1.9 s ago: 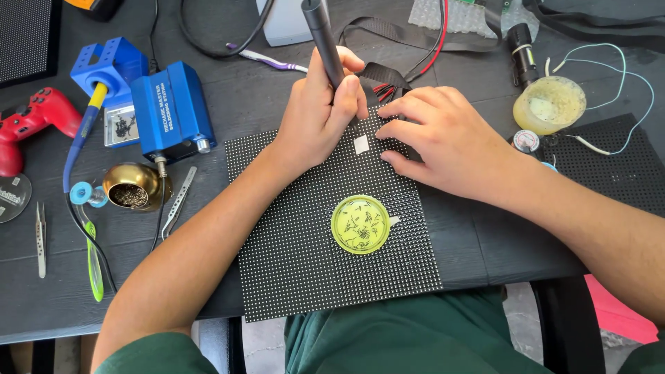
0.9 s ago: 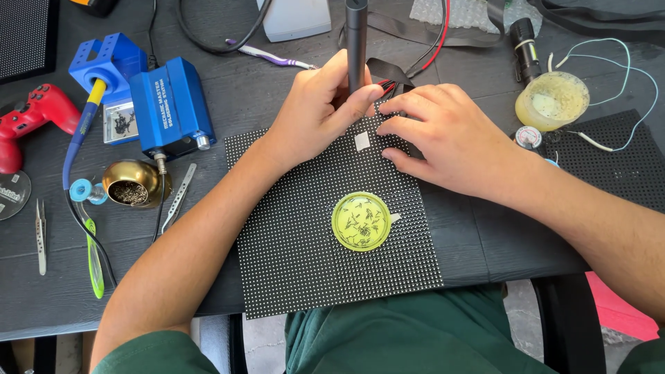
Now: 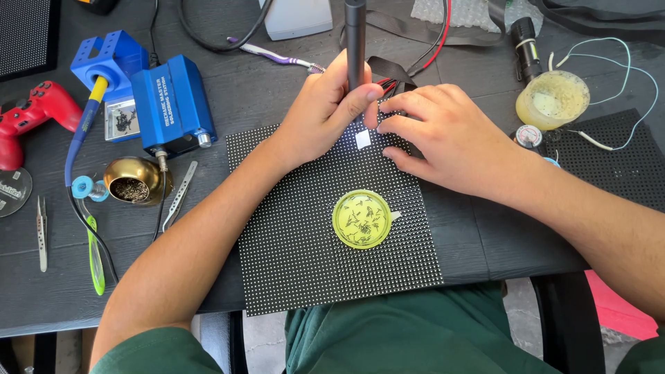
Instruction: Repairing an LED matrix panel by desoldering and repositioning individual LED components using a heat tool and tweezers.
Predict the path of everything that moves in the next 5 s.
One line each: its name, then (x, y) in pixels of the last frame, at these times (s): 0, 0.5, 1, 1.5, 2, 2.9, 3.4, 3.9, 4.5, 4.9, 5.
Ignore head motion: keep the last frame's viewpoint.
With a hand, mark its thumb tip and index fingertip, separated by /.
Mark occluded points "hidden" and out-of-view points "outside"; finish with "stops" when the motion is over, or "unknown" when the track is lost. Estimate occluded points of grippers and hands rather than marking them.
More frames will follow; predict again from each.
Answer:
black electric screwdriver: (355, 50) (347, 51) (345, 51) (344, 52) (344, 52) (343, 52) (342, 53) (329, 51) (301, 43) stops
left hand: (377, 89)/(369, 93) (371, 84)/(363, 92) (370, 83)/(362, 92) (372, 83)/(363, 92) (370, 82)/(362, 92) (371, 84)/(361, 91) (371, 82)/(360, 91) (356, 71)/(354, 78) (317, 49)/(334, 53) (319, 45)/(331, 33) (323, 46)/(327, 29)
right hand: (388, 151)/(386, 129) (388, 153)/(386, 132) (387, 154)/(385, 132) (386, 153)/(386, 131) (387, 154)/(385, 132) (386, 154)/(386, 132) (387, 154)/(385, 132) (381, 158)/(374, 135) (364, 171)/(351, 134) (365, 169)/(353, 133) (368, 172)/(355, 154)

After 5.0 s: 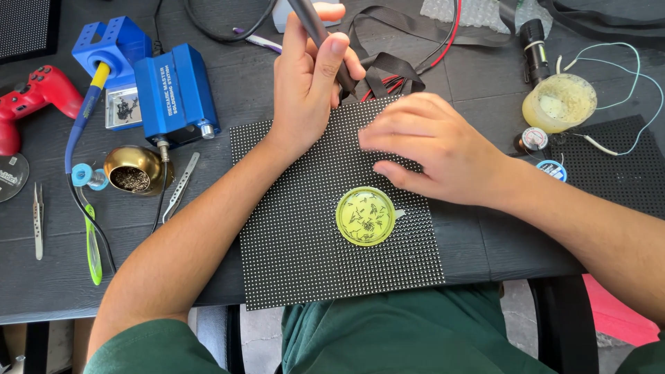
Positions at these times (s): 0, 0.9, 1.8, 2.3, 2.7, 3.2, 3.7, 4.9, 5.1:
black electric screwdriver: (317, 31) (394, 41) (391, 43) (401, 47) (393, 45) (383, 47) (380, 47) (369, 54) (370, 55)
left hand: (337, 36)/(341, 19) (406, 71)/(409, 26) (403, 77)/(402, 65) (407, 87)/(404, 80) (403, 87)/(398, 85) (395, 85)/(396, 83) (396, 87)/(392, 84) (392, 87)/(387, 86) (392, 88)/(388, 89)
right hand: (376, 167)/(363, 148) (408, 127)/(405, 102) (410, 127)/(406, 107) (407, 130)/(405, 110) (408, 129)/(406, 112) stops

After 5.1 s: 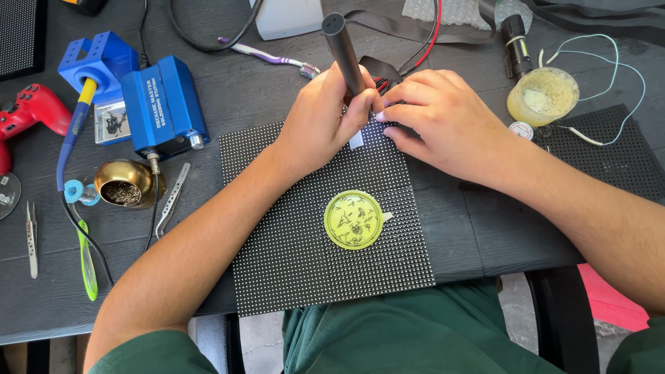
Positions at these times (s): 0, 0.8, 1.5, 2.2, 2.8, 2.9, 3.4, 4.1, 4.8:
black electric screwdriver: (347, 62) (322, 57) (317, 57) (314, 56) (324, 57) (326, 56) (347, 55) (353, 58) (418, 41)
left hand: (371, 93)/(368, 95) (351, 82)/(351, 80) (347, 82)/(350, 75) (345, 83)/(348, 72) (351, 82)/(353, 75) (353, 82)/(357, 74) (371, 83)/(376, 77) (377, 85)/(380, 79) (422, 78)/(416, 85)
right hand: (390, 131)/(387, 119) (389, 132)/(372, 130) (397, 137)/(368, 132) (381, 148)/(362, 150) (395, 136)/(387, 145) (403, 117)/(396, 117) (403, 125)/(386, 100) (402, 126)/(391, 103) (405, 126)/(401, 116)

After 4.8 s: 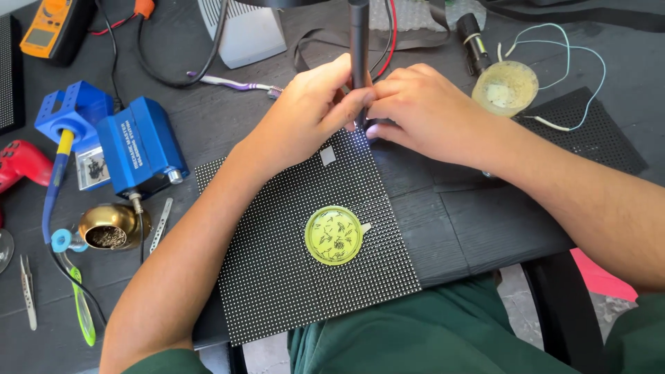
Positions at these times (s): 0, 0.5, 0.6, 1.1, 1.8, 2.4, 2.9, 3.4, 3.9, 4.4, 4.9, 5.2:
black electric screwdriver: (359, 57) (353, 59) (352, 61) (349, 61) (345, 65) (337, 65) (335, 68) (331, 69) (315, 63) (304, 58) (307, 62) (305, 53)
left hand: (369, 92)/(367, 99) (365, 92)/(365, 97) (364, 92)/(364, 98) (362, 94)/(360, 102) (362, 99)/(357, 102) (358, 95)/(354, 101) (358, 98)/(352, 103) (354, 100)/(352, 103) (342, 94)/(342, 99) (329, 88)/(331, 94) (327, 85)/(328, 89) (328, 76)/(330, 67)
right hand: (370, 136)/(365, 126) (369, 136)/(374, 121) (370, 134)/(373, 122) (375, 130)/(373, 120) (368, 127)/(354, 116) (367, 127)/(362, 119) (368, 128)/(358, 116) (365, 126)/(358, 117) (361, 128)/(359, 125) (352, 161)/(358, 161) (355, 142)/(358, 137) (359, 132)/(350, 101)

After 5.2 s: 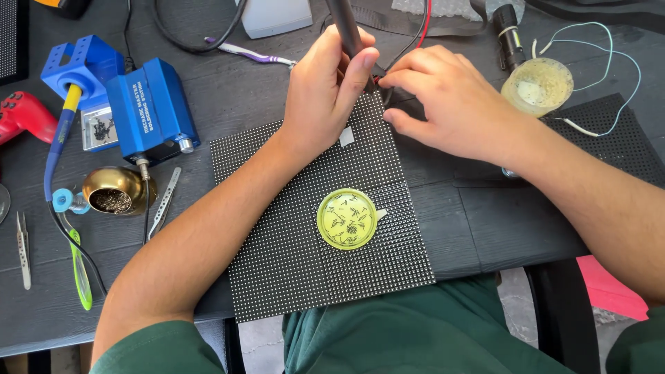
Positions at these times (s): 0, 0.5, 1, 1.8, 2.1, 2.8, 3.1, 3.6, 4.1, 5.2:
black electric screwdriver: (347, 27) (360, 25) (371, 27) (383, 33) (384, 32) (399, 33) (399, 33) (401, 33) (400, 34) (393, 34)
left hand: (369, 54)/(370, 46) (381, 57)/(376, 35) (387, 62)/(385, 42) (398, 70)/(398, 48) (400, 70)/(400, 48) (404, 66)/(400, 67) (403, 67)/(398, 69) (407, 69)/(393, 76) (406, 68)/(395, 73) (402, 70)/(398, 66)
right hand: (387, 119)/(381, 86) (386, 129)/(383, 92) (390, 137)/(388, 101) (395, 147)/(398, 110) (395, 147)/(399, 110) (394, 146)/(397, 104) (395, 145)/(398, 104) (396, 149)/(398, 108) (396, 133)/(400, 107) (393, 118)/(397, 103)

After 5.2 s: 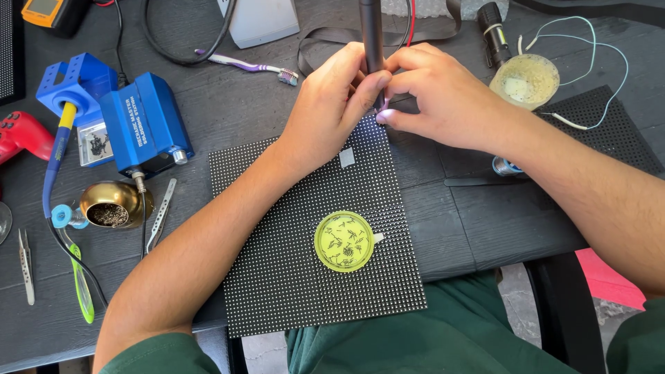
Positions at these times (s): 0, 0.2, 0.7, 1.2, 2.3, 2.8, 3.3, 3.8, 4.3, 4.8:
black electric screwdriver: (372, 42) (370, 42) (363, 40) (348, 42) (349, 48) (348, 49) (346, 51) (349, 52) (372, 54) (364, 52)
left hand: (383, 77)/(380, 72) (384, 77)/(375, 77) (378, 73)/(374, 72) (365, 79)/(351, 80) (365, 81)/(348, 82) (366, 82)/(345, 82) (363, 80)/(341, 84) (364, 81)/(350, 83) (374, 91)/(351, 97) (369, 87)/(351, 96)
right hand: (380, 122)/(384, 107) (381, 121)/(381, 104) (381, 119)/(384, 109) (376, 132)/(382, 130) (379, 142)/(389, 143) (384, 165)/(397, 165) (384, 164)/(398, 164) (385, 164)/(398, 164) (386, 164)/(399, 166) (362, 185)/(371, 185)

